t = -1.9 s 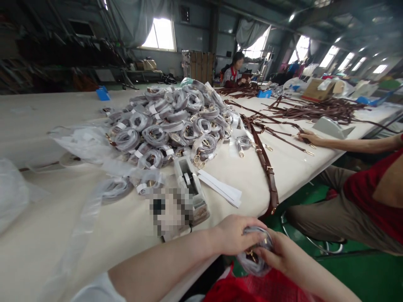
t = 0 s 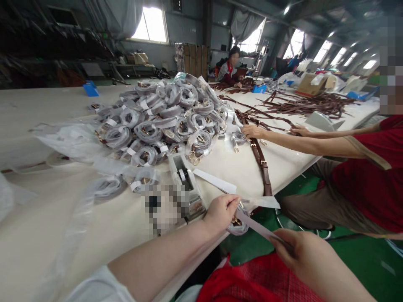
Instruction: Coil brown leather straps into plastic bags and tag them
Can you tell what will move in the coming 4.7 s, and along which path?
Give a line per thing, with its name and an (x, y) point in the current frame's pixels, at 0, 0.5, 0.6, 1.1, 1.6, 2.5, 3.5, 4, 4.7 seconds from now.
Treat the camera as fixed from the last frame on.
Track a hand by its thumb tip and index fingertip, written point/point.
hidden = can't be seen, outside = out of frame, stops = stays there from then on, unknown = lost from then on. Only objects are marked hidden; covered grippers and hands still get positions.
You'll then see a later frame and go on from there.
coiled strap in plastic sleeve: (238, 221) (241, 226) (242, 229) (249, 242) (261, 259) (251, 236) (257, 252) (257, 250) (243, 235)
white paper tag strip: (257, 227) (258, 235) (256, 235) (270, 236) (285, 254) (259, 220) (261, 235) (260, 235) (248, 224)
left hand: (240, 199)/(243, 200) (244, 205)/(249, 205) (247, 209)/(252, 208) (258, 221)/(262, 225) (275, 257)/(275, 255) (256, 230)/(251, 218) (263, 247)/(251, 250) (261, 249)/(252, 252) (251, 217)/(253, 222)
right hand: (271, 239)/(272, 249) (272, 244)/(281, 261) (268, 240)/(276, 256) (265, 235)/(264, 243) (262, 218)/(256, 222) (255, 223)/(257, 231) (259, 235)/(262, 240) (261, 236)/(263, 243) (255, 234)/(243, 215)

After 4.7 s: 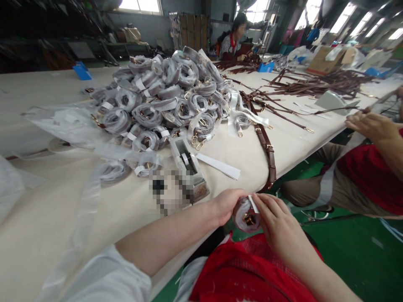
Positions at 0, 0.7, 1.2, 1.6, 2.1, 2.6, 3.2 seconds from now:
coiled strap in plastic sleeve: (247, 215) hidden hidden hidden (248, 200) (252, 199) (248, 195)
white paper tag strip: (253, 204) hidden hidden hidden (253, 197) (252, 195) (243, 181)
piece of clear tape: hidden hidden (196, 181) (208, 196) (261, 210) (256, 208) hidden
left hand: (255, 198)/(257, 203) (251, 187)/(246, 181) unknown
right hand: (258, 214)/(247, 197) (215, 181)/(208, 177) (199, 184)/(201, 190) (208, 194)/(213, 202) (264, 210)/(263, 222) (254, 208)/(253, 219) (258, 212)/(257, 218)

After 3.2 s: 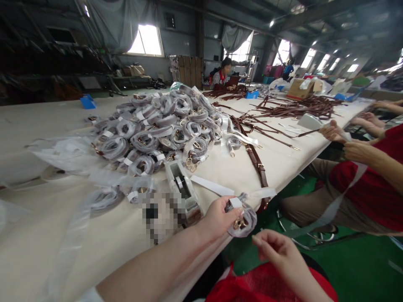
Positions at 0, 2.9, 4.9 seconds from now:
long clear plastic sleeve: (71, 235) (71, 235) (7, 256)
left hand: (246, 211)/(243, 203) (245, 244)/(237, 232) unknown
right hand: (253, 237)/(253, 243) (254, 170)/(255, 176) (153, 180)/(157, 187)

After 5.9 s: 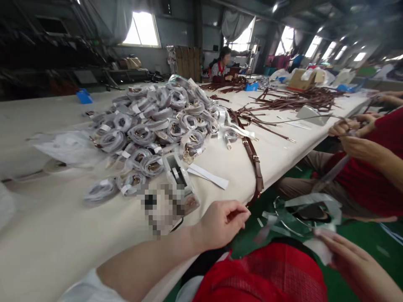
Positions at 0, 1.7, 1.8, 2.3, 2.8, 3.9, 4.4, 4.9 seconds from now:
long clear plastic sleeve: (309, 210) (247, 213) (247, 215) (245, 235) (246, 236) (248, 234) (249, 239) (253, 243)
brown leather strap with gold buckle: (255, 159) (255, 159) (255, 160) (247, 178) (245, 183) (335, 193) (316, 195) (304, 197)
left hand: (250, 218)/(252, 220) (249, 227)/(237, 225) (249, 230)/(237, 227) (256, 247)/(244, 241) (259, 241)/(246, 243) (251, 249)/(237, 240) (250, 256)/(237, 242) (256, 257)/(250, 251)
right hand: (313, 240)/(305, 233) (262, 184)/(265, 184) (257, 183)/(262, 182) (244, 211)/(243, 212) (244, 190)/(237, 195) (333, 204)/(323, 203) (312, 204)/(301, 204) (301, 200)/(293, 199)

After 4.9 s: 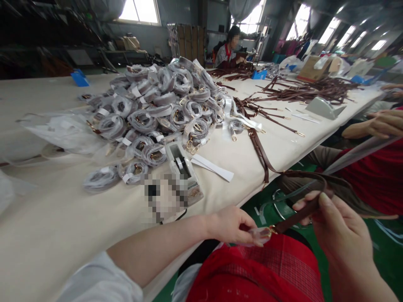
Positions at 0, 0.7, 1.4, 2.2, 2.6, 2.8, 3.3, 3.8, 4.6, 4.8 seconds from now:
long clear plastic sleeve: (258, 237) (250, 247) (242, 233) (245, 225) (242, 227) (246, 223) (241, 226) (243, 230) (238, 228) (239, 229)
brown leather strap with gold buckle: (315, 193) (313, 196) (269, 184) (259, 193) (261, 193) (265, 194) (270, 200) (265, 205) (254, 199) (256, 203)
left hand: (263, 251)/(255, 244) (261, 245)/(257, 244) (256, 207)/(254, 225) (255, 206)/(254, 228) (252, 207)/(252, 226) (258, 215)/(257, 221) (259, 228)/(253, 214) (262, 228)/(256, 220) (255, 216)/(252, 210) (255, 217)/(253, 213)
right hand: (318, 197)/(307, 196) (312, 196)/(301, 198) (267, 221)/(251, 203) (258, 206)/(250, 199) (265, 191)/(261, 192) (270, 192)/(267, 190) (278, 201)/(275, 199) (268, 206)/(265, 206) (255, 198)/(257, 210) (257, 200)/(255, 207)

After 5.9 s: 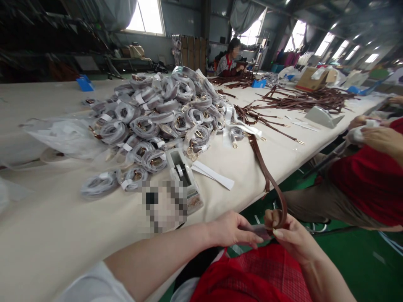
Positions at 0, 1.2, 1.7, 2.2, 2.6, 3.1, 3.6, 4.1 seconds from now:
long clear plastic sleeve: (258, 232) (249, 227) (251, 233) (251, 232) (251, 235) (256, 232) (249, 254) (250, 267)
brown leather strap with gold buckle: (280, 220) (269, 199) (262, 208) (267, 204) (267, 209) (270, 209) (299, 213) (327, 231)
left hand: (265, 243)/(259, 244) (255, 220)/(253, 233) (255, 221)/(253, 237) (257, 222)/(252, 238) (258, 224)/(250, 245) (257, 220)/(249, 249) (262, 226)/(267, 255) (266, 246)/(257, 265)

